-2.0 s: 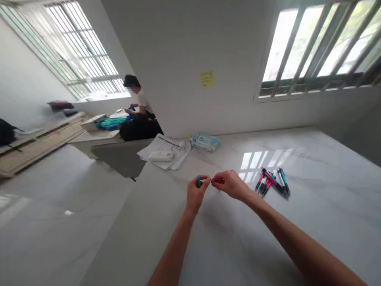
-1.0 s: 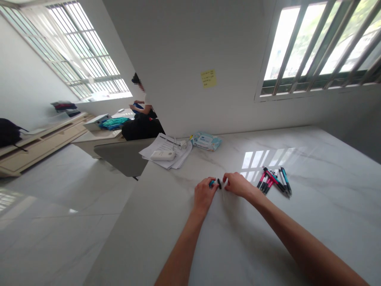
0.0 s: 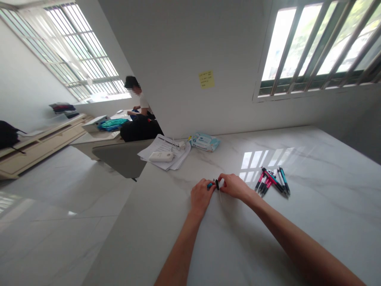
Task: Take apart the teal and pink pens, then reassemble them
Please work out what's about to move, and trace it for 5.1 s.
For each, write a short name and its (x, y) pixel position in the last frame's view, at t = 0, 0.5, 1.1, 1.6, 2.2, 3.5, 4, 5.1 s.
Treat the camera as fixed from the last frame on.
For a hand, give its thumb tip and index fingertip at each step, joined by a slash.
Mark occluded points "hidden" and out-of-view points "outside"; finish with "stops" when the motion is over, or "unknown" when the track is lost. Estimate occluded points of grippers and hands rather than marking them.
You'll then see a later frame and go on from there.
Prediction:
teal pen barrel: (210, 186) (207, 186) (201, 176) (207, 176) (213, 173) (223, 183) (220, 183) (217, 185)
left hand: (214, 186)/(215, 185) (212, 184)/(213, 183) (205, 175)/(203, 168) (202, 174)/(200, 171) (212, 179)/(210, 177) (212, 186)/(213, 186) (212, 187)/(214, 184) (211, 186)/(212, 176)
right hand: (224, 188)/(219, 182) (223, 187)/(218, 181) (209, 190)/(212, 184) (215, 179)/(212, 177) (217, 167)/(216, 165) (229, 187)/(228, 188) (225, 189)/(220, 184) (222, 191)/(217, 185)

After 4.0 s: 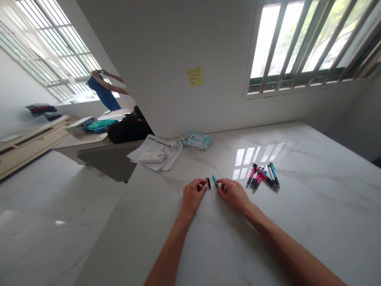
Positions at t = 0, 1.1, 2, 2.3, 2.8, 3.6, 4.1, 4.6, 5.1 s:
bunch of pink and teal pens: (263, 176) (263, 176) (263, 176) (263, 176) (263, 176) (263, 176) (259, 175) (271, 188) (288, 163)
left hand: (207, 186)/(209, 183) (207, 185)/(207, 175) (204, 188)/(206, 174) (208, 197)/(207, 172) (211, 198)/(211, 174) (211, 192)/(207, 172) (208, 185)/(207, 170) (207, 183)/(208, 172) (206, 184)/(209, 175)
right hand: (220, 188)/(215, 183) (218, 189)/(213, 184) (218, 189)/(213, 183) (218, 193)/(211, 184) (219, 194)/(211, 188) (223, 185)/(218, 179) (252, 167)/(260, 160) (264, 175)/(260, 164) (281, 160)/(281, 155)

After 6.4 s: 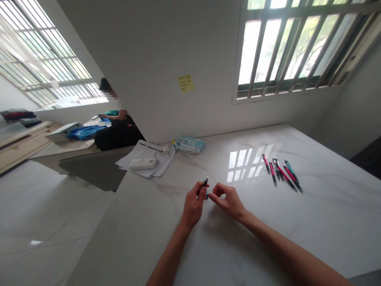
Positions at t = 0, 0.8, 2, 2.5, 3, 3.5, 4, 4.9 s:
teal pen with black grip: (202, 187) (209, 192) (210, 196) (195, 193) (188, 192) (206, 194) (208, 193) (214, 198)
left hand: (206, 187)/(209, 187) (211, 192)/(214, 190) (212, 191)/(215, 193) (198, 182)/(202, 188) (190, 182)/(194, 183) (212, 191)/(210, 194) (213, 189)/(212, 196) (214, 191)/(217, 194)
right hand: (209, 194)/(215, 198) (217, 184)/(218, 191) (218, 186)/(219, 182) (220, 182)/(219, 180) (212, 180)/(207, 178) (212, 190)/(222, 191) (213, 188)/(216, 187) (216, 187)/(211, 174)

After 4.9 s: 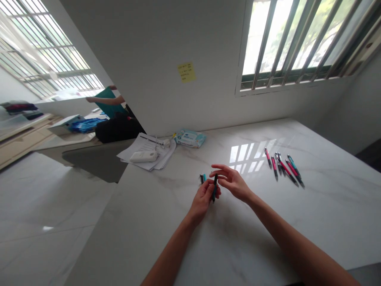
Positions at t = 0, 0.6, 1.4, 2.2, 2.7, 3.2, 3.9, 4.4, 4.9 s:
teal pen with black grip: (214, 191) (213, 190) (215, 193) (200, 184) stops
black pen grip section: hidden hidden (214, 170) (215, 179) (210, 180) (213, 179) (217, 178) (217, 177) (214, 175)
left hand: (215, 184)/(218, 187) (214, 182)/(216, 185) (215, 186)/(219, 191) (198, 176)/(202, 179) stops
right hand: (216, 180)/(212, 167) (216, 182)/(212, 171) (216, 174)/(213, 162) (219, 177)/(216, 172) (215, 185)/(209, 177) (216, 183)/(212, 178) (223, 183)/(213, 175) (220, 183)/(213, 172) (217, 182)/(211, 166)

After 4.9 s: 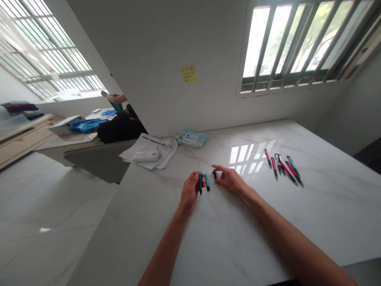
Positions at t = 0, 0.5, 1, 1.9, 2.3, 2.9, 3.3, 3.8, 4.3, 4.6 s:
teal pen with black grip: (200, 184) (201, 184) (206, 187) (194, 178) stops
thin white ink refill: hidden hidden (207, 171) (205, 180) (223, 175) (221, 178) (219, 182) stops
left hand: (200, 174)/(204, 177) (201, 174)/(205, 177) (209, 177)/(210, 180) (203, 176)/(203, 175) stops
right hand: (218, 181)/(212, 166) (218, 181)/(213, 168) (209, 178)/(207, 175) (208, 185)/(206, 185) (226, 176)/(222, 171) (225, 179)/(221, 180) (224, 179)/(219, 172) (223, 178)/(216, 171) (222, 177)/(218, 173) (219, 185)/(218, 178)

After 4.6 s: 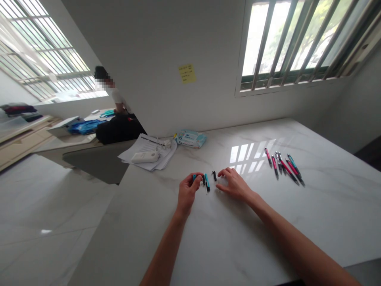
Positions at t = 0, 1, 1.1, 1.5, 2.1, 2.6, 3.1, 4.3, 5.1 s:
teal pen with black grip: (195, 177) (200, 182) (197, 180) (193, 178) (193, 178) (196, 183) (197, 181) (214, 177) (222, 174)
left hand: (202, 176)/(203, 176) (208, 178)/(209, 180) (204, 176)/(206, 177) (199, 175)/(204, 177) (199, 174)/(202, 175) (197, 174)/(200, 172) (199, 176)/(198, 168) (214, 184)/(212, 182) (215, 183)/(218, 183)
right hand: (219, 185)/(219, 178) (215, 182)/(212, 176) (216, 177)/(214, 173) (213, 178)/(209, 179) (215, 178)/(212, 176) (213, 181)/(212, 178) (213, 176)/(213, 178) (219, 168)/(217, 166) (226, 180)/(226, 180)

